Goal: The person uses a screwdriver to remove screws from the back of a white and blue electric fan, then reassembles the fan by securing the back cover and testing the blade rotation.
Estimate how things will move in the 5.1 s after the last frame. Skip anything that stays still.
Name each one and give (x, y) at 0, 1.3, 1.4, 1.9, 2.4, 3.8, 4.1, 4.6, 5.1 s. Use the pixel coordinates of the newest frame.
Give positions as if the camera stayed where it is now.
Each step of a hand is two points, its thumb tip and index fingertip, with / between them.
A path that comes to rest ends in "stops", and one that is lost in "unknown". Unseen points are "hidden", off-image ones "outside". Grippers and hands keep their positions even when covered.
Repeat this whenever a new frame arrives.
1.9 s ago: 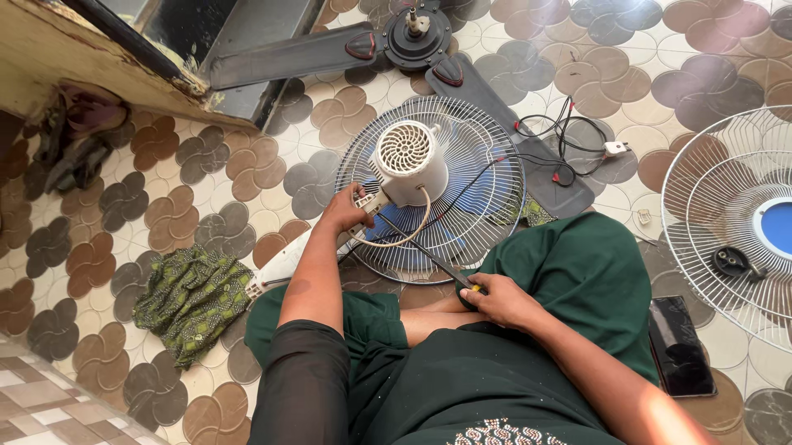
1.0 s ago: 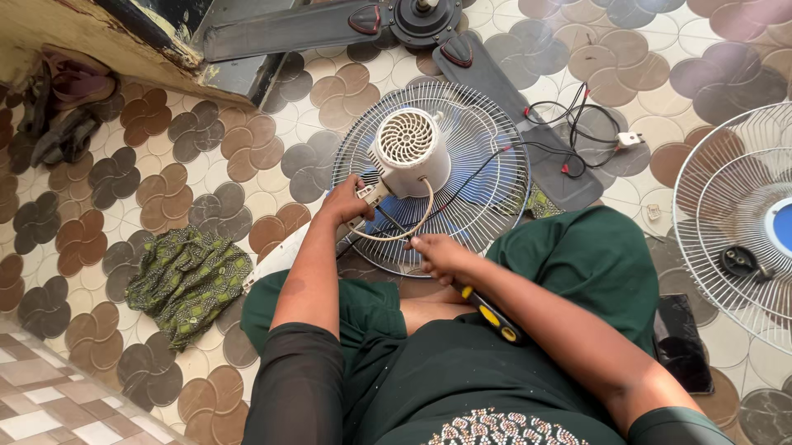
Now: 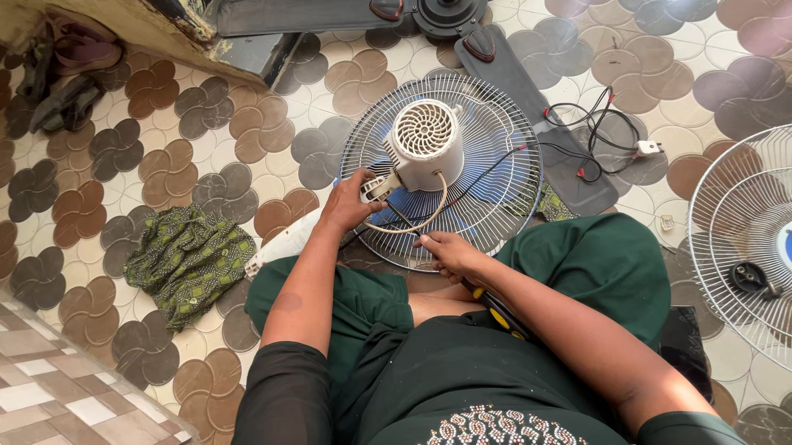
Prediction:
fan head with blue blades and white motor: (437, 164) (444, 170) (447, 170) (444, 173) (444, 162) (372, 53) (381, 58) (379, 46) (388, 36)
white fan column with blue control panel: (303, 232) (333, 239) (335, 237) (342, 230) (344, 220) (273, 177) (291, 187) stops
long metal file with black and yellow handle: (460, 277) (594, 247) (570, 191) (491, 183) (501, 189) (476, 211) (448, 217) (392, 68) (285, 63)
left hand: (385, 207)/(371, 178) (364, 198)/(353, 181) (348, 174)/(348, 181) (346, 144)/(357, 167) (353, 135)/(359, 160) (323, 137)/(268, 112) (326, 194)/(293, 161) (322, 186)/(296, 161) (320, 180)/(297, 154)
right hand: (426, 239)/(417, 248) (539, 197)/(552, 199) (524, 144)/(533, 151) (442, 141)/(464, 138) (448, 142)/(470, 149) (462, 207)/(464, 201) (450, 234)/(448, 216) (339, 107)/(343, 110) (265, 108)/(272, 109)

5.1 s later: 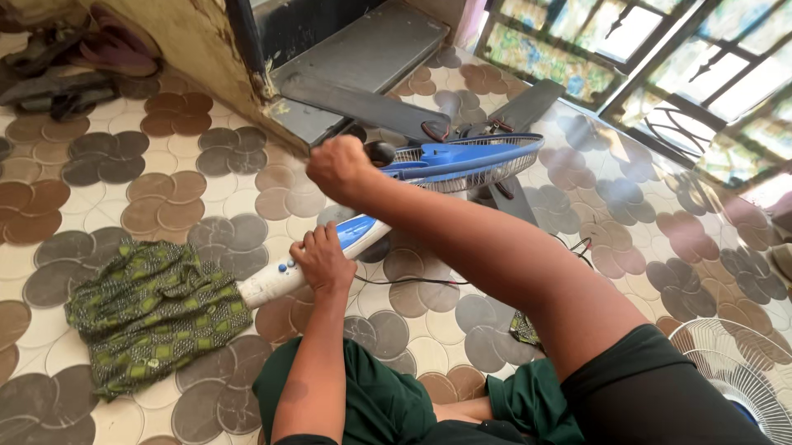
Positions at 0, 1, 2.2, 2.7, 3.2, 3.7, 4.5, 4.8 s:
fan head with blue blades and white motor: (455, 167) (434, 178) (490, 220) (496, 212) (513, 210) (522, 199) (529, 196) (530, 188)
white fan column with blue control panel: (319, 257) (322, 256) (367, 294) (364, 274) (381, 265) (447, 273) (477, 299) (477, 293)
long metal file with black and yellow handle: (374, 153) (509, 148) hidden (448, 337) (451, 355) (549, 328) (535, 266) (527, 258)
left hand: (342, 260)/(333, 228) (338, 283)/(305, 240) (362, 320)/(352, 289) (365, 298)/(351, 270) (382, 289)/(373, 255) (452, 275)/(462, 275) (478, 329)/(463, 283) (477, 333)/(466, 292)
right hand: (336, 180)/(338, 183) (442, 199)/(457, 169) (482, 327)/(485, 314) (464, 372)/(457, 355) (473, 395)/(472, 354) (565, 375)/(575, 365) (536, 305)/(544, 287) (534, 315)/(541, 299)

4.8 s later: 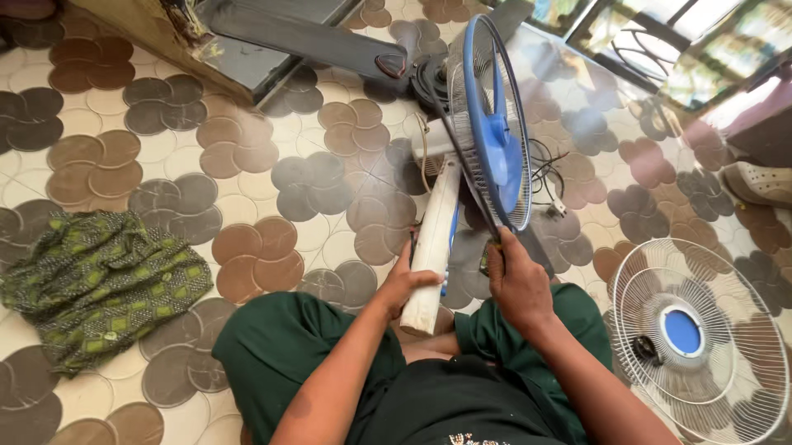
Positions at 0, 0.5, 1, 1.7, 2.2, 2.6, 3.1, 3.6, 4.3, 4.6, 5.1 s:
fan head with blue blades and white motor: (485, 130) (486, 141) (478, 133) (495, 152) (493, 143) (495, 144) (490, 152) (491, 163) (489, 120) (470, 151) (469, 152)
white fan column with blue control panel: (434, 245) (433, 258) (433, 257) (441, 255) (445, 252) (444, 262) (442, 264) (440, 264) (441, 262) (440, 266) (439, 269)
long metal file with black and yellow handle: (483, 204) (488, 232) (491, 230) (455, 112) (461, 90) (466, 107) (456, 115) (428, 139) (433, 124) (438, 106) (440, 105)
left hand: (437, 284)/(425, 244) (433, 296)/(420, 253) (441, 283)/(427, 260) (446, 272)/(415, 243) (449, 269)/(416, 240) (449, 267)/(418, 231) (448, 273)/(415, 236) (449, 286)/(432, 240) (448, 296)/(430, 244) stops
right hand: (492, 261)/(499, 244) (495, 262)/(504, 249) (496, 252)/(504, 240) (468, 91)/(470, 70) (456, 56)/(441, 21) (463, 75)/(460, 44) (454, 80)/(447, 55) (399, 72)/(398, 61) (377, 52)/(393, 41) (388, 18)/(398, 28) (409, 21)/(417, 33)

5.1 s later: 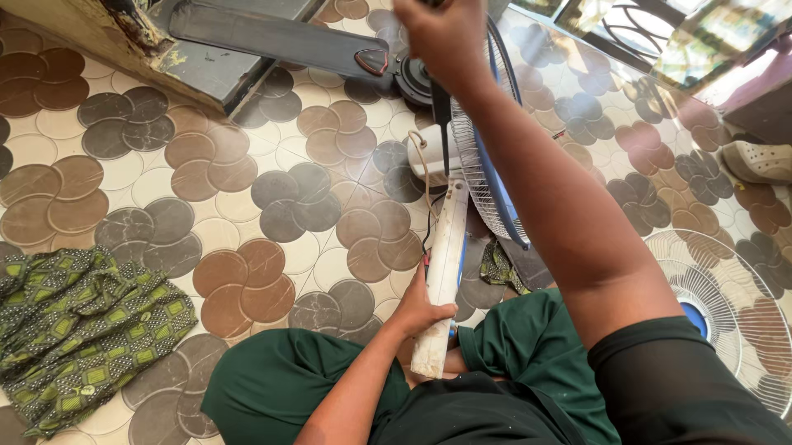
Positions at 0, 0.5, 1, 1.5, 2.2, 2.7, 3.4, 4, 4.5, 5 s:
fan head with blue blades and white motor: (470, 146) (483, 151) (488, 121) (498, 135) (494, 129) (485, 158) (506, 128) (504, 132) (515, 133) (528, 128)
white fan column with blue control panel: (444, 274) (445, 275) (441, 272) (444, 272) (449, 276) (449, 276) (451, 277) (453, 280) (445, 265) (408, 235)
long metal file with black and yellow handle: (441, 101) (462, 99) (449, 132) (463, 121) (460, 142) (489, 119) (485, 125) (487, 130) (627, 70) (527, 300)
left hand: (455, 307)/(434, 249) (452, 308)/(429, 252) (451, 308)/(429, 253) (453, 306)/(429, 250) (455, 309)/(431, 254) (458, 309)/(434, 253) (459, 309)/(434, 253) (464, 308)/(440, 249) (458, 306)/(423, 252) (408, 243)/(404, 232)
right hand: (400, 4)/(411, 18) (443, 6)/(452, 25) (374, 66)/(391, 56) (425, 80)/(449, 75) (388, 99)/(409, 93) (423, 61)/(447, 55) (421, 45)/(440, 38) (415, 49)/(432, 44) (446, 96)/(471, 92) (425, 342)/(417, 332)

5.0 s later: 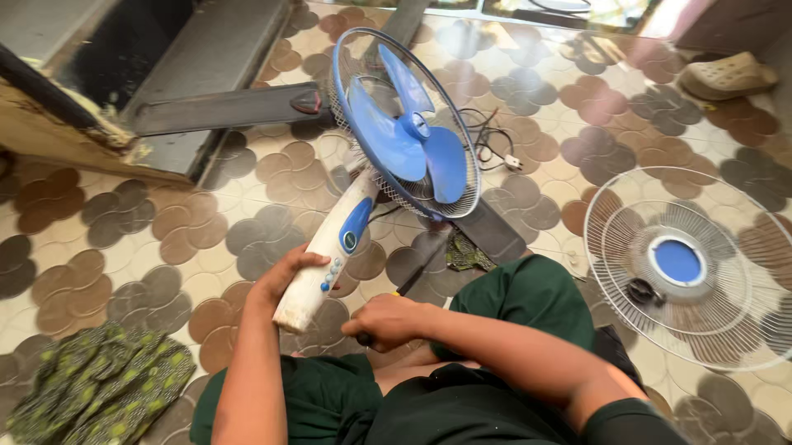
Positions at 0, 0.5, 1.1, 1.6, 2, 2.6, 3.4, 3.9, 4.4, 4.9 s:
fan head with blue blades and white motor: (406, 129) (412, 131) (402, 128) (392, 129) (395, 126) (386, 128) (382, 134) stops
white fan column with blue control panel: (329, 251) (331, 248) (357, 260) (371, 270) (396, 266) (387, 272) (371, 245) (404, 266) (401, 267) (425, 261)
long metal file with black and yellow handle: (410, 282) (426, 288) (374, 301) stops
left hand: (323, 258)/(332, 249) (327, 258)/(329, 245) (384, 241)/(347, 200) (394, 230)/(364, 194) (399, 227)/(361, 195) (397, 217)/(364, 188) (367, 186)/(374, 193) (396, 212)/(365, 194) (397, 215)/(370, 194) (414, 215)/(375, 203)
right hand: (371, 343)/(361, 335) (383, 338)/(374, 315) (452, 207)/(425, 217) (448, 208)/(427, 219) (450, 210)/(425, 221) (415, 295)/(407, 283) (413, 255)/(413, 249) (529, 274)/(529, 274) (508, 257)/(508, 256) (500, 260)/(504, 251)

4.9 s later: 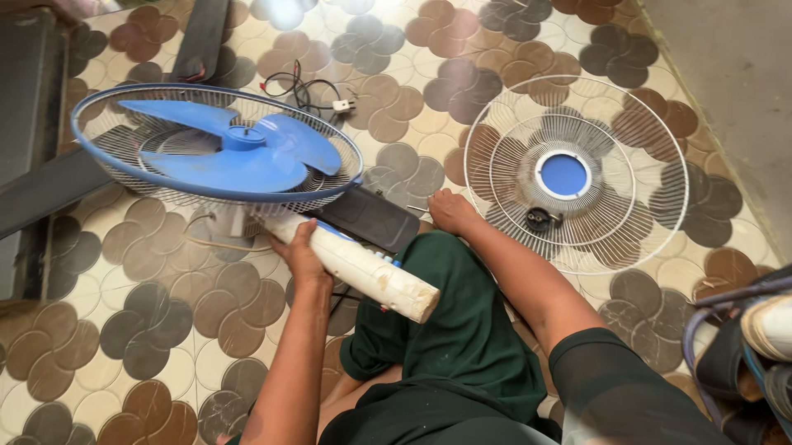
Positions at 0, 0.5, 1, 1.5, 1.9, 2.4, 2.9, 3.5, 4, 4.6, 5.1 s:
fan head with blue blades and white motor: (229, 148) (242, 142) (219, 161) (220, 200) (196, 211) (183, 209) (200, 204) (187, 169) (189, 173) (166, 230) (166, 230)
white fan column with blue control panel: (350, 263) (365, 262) (336, 299) (300, 356) (263, 374) (255, 379) (248, 358) (194, 348) (188, 351) (121, 381) (64, 392)
thin metal nail: (420, 209) (421, 200) (424, 181) hidden hidden hidden hidden hidden hidden hidden hidden
small metal bolt: hidden hidden hidden hidden hidden hidden hidden (349, 238) (315, 252) (256, 276) (253, 293)
left hand: (313, 226)/(272, 225) (328, 220)/(279, 219) (322, 246)/(276, 231) (327, 295)/(288, 261) (322, 300)/(284, 263) (315, 302)/(280, 262) (292, 294)/(272, 252) (227, 273)/(231, 231) (222, 301)/(208, 242) (183, 333)/(182, 298) (247, 307)/(238, 288)
right hand: (437, 217)/(438, 206) (431, 203)/(431, 200) (416, 175)/(419, 156) (231, 273)/(232, 268) (232, 244)/(232, 244) (231, 241)/(238, 241) (251, 307)/(247, 293) (350, 240)/(345, 219) (327, 265)/(325, 254) (264, 279)/(245, 268) (262, 285)/(265, 274)

